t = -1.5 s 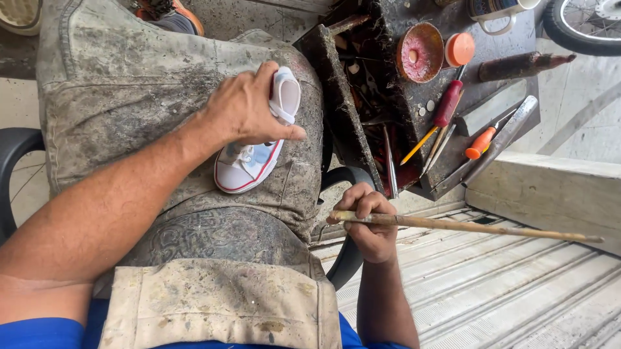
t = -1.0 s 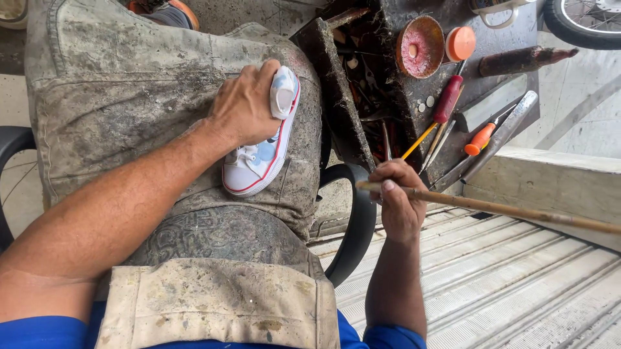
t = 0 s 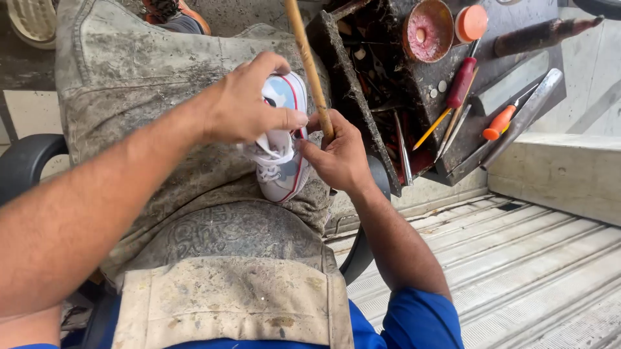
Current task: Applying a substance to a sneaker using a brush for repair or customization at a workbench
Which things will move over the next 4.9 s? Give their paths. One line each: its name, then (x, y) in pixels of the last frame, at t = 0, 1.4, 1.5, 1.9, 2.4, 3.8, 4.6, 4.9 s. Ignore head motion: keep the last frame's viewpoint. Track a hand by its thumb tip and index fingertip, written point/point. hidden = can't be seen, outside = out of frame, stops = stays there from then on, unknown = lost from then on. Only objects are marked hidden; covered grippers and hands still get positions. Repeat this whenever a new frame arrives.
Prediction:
small white and blue sneaker with red trim: (283, 141) (297, 146) (297, 147) (296, 147) (296, 146) (289, 146) stops
long wooden-handled brush: (307, 56) (330, 63) (329, 66) (322, 68) (564, 95) (547, 114) (383, 201) (370, 201)
left hand: (305, 119)/(289, 78) (294, 113)/(320, 96) (303, 112)/(320, 94) (318, 127)/(316, 85) (300, 120)/(308, 89) (298, 117)/(303, 89) stops
right hand: (299, 142)/(308, 128) (326, 140)/(326, 126) (326, 139)/(326, 124) (323, 137)/(324, 126) (463, 89)/(448, 84) (467, 55)/(468, 72) (318, 136)/(324, 133) (316, 135)/(322, 133)

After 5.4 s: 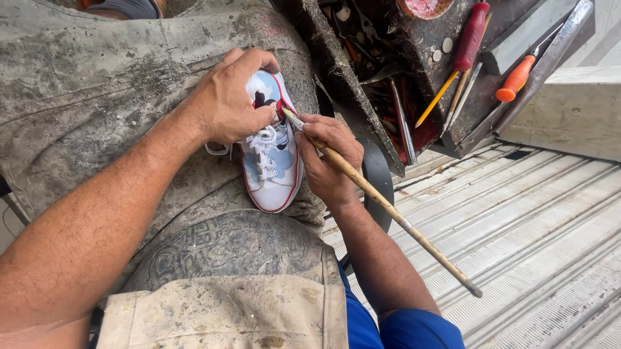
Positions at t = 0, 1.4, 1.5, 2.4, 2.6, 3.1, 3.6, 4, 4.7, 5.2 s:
small white and blue sneaker with red trim: (271, 142) (267, 140) (267, 140) (272, 141) (271, 141) (269, 146) (251, 157) (248, 158) (249, 160) (244, 164)
long wooden-handled brush: (381, 201) (366, 210) (369, 204) (426, 155) (424, 155) (535, 142) outside outside (468, 228) (403, 251)
left hand: (270, 112)/(274, 72) (273, 109)/(275, 64) (273, 108)/(274, 69) (266, 111)/(272, 72) (265, 110)/(272, 72) (265, 122)/(269, 72) (243, 142)/(245, 91) (240, 141)/(243, 91) (233, 139)/(249, 91) (233, 143)/(248, 96)
right hand: (298, 131)/(302, 131) (294, 124)/(299, 124) (292, 124)/(296, 123) (303, 121)/(308, 116) (302, 123)/(307, 118) (397, 102)/(408, 103) outside outside (345, 179)/(366, 175) (289, 172)/(301, 176)

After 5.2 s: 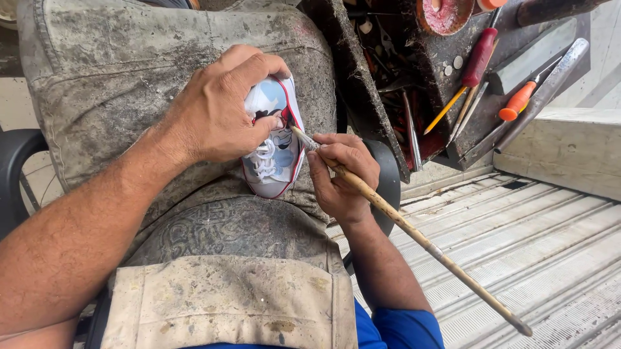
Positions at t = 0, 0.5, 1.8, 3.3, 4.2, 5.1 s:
long wooden-handled brush: (409, 229) (435, 221) (375, 214) (592, 115) (603, 31) (440, 139)
left hand: (265, 118)/(284, 77) (268, 119)/(285, 76) (274, 116)/(284, 72) (272, 115)/(286, 78) (270, 116)/(282, 76) (270, 106)/(287, 71)
right hand: (311, 151)/(321, 154) (313, 153)/(319, 158) (307, 139)/(315, 146) (446, 83)/(457, 79) (503, 1)/(522, 1) (301, 144)/(295, 138)

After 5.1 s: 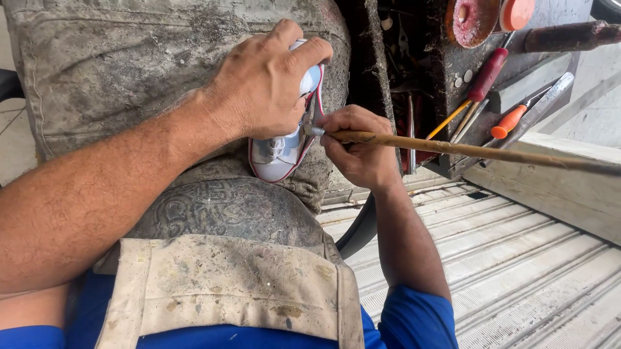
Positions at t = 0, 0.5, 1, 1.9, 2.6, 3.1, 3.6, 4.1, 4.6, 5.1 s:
small white and blue sneaker with red trim: (294, 126) (292, 136) (289, 139) (281, 157) (283, 131) (285, 135) (278, 169) (295, 146) (310, 136) (304, 134)
long wooden-handled brush: (466, 150) (459, 113) (468, 152) (430, 93) (443, 151) (427, 187) (423, 167) (599, 182) (608, 56) (582, 72)
left hand: (298, 90)/(322, 57) (301, 94)/(327, 63) (301, 94)/(327, 64) (328, 104)/(337, 71) (307, 92)/(331, 59) (305, 97)/(330, 64) (333, 102)/(348, 79) (324, 101)/(336, 78) (316, 110)/(336, 68) (318, 108)/(335, 66)
right hand: (324, 134)/(320, 127) (315, 150)/(315, 146) (319, 132)/(322, 130) (307, 158)/(305, 146) (315, 156)/(329, 153) (316, 134)/(324, 140) (306, 163)/(313, 162) (491, 124)/(501, 113) (500, 28)/(510, 22) (520, 31)/(533, 33)

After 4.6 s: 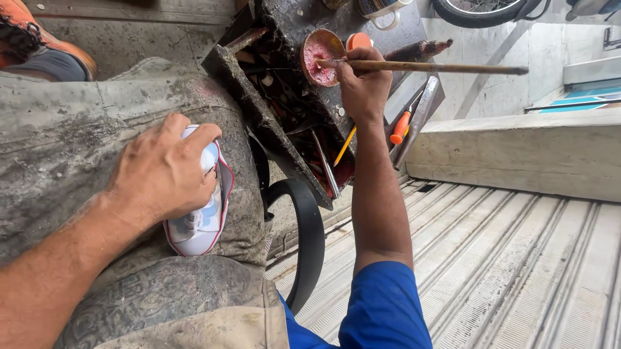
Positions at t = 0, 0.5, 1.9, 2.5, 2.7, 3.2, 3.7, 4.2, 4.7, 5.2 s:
small white and blue sneaker with red trim: (209, 199) (202, 199) (190, 226) (193, 226) (189, 225) (194, 220) (192, 214) (193, 197) (193, 194) (190, 192)
long wooden-handled brush: (423, 67) (416, 80) (307, 242) (306, 237) (318, 228) (323, 165) (297, 144) (326, 163) (322, 201) (311, 210)
left hand: (206, 174)/(213, 134) (207, 172)/(211, 132) (216, 172)/(219, 135) (217, 184)/(221, 138) (217, 174)/(218, 138) (215, 173)/(220, 136) (209, 172)/(217, 135) (202, 164)/(206, 130) (194, 164)/(201, 132) (188, 162)/(202, 131)
right hand: (343, 64)/(347, 59) (361, 62)/(371, 61) (219, 191)/(212, 196) (217, 204)/(216, 210) (221, 215)/(218, 220) (220, 215)/(220, 214) (221, 216)/(221, 207) (225, 206)/(240, 194) (218, 204)/(226, 205) (219, 198)/(223, 200)

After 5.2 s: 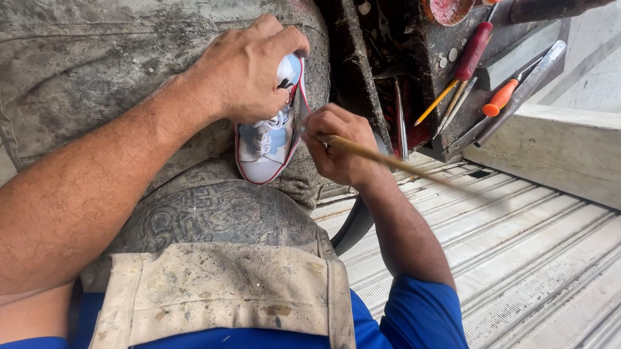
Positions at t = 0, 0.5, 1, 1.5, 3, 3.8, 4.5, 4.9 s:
small white and blue sneaker with red trim: (275, 121) (272, 119) (264, 113) (265, 117) (287, 130) (286, 111) stops
long wooden-handled brush: (406, 169) (400, 191) (345, 223) (360, 208) (422, 15) (367, 12) outside (590, 6)
left hand: (279, 88)/(300, 54) (278, 91)/(298, 48) (268, 81)/(277, 39) (269, 84)/(274, 35) (284, 100)/(298, 43) (286, 105)/(286, 92) (280, 99)/(285, 86) (278, 101)/(285, 93)
right hand: (307, 133)/(311, 137) (309, 123)/(316, 125) (283, 135)/(310, 143) (287, 114)/(305, 118) (314, 108)/(328, 60) (319, 88)/(336, 66) (514, 32)/(532, 27) outside

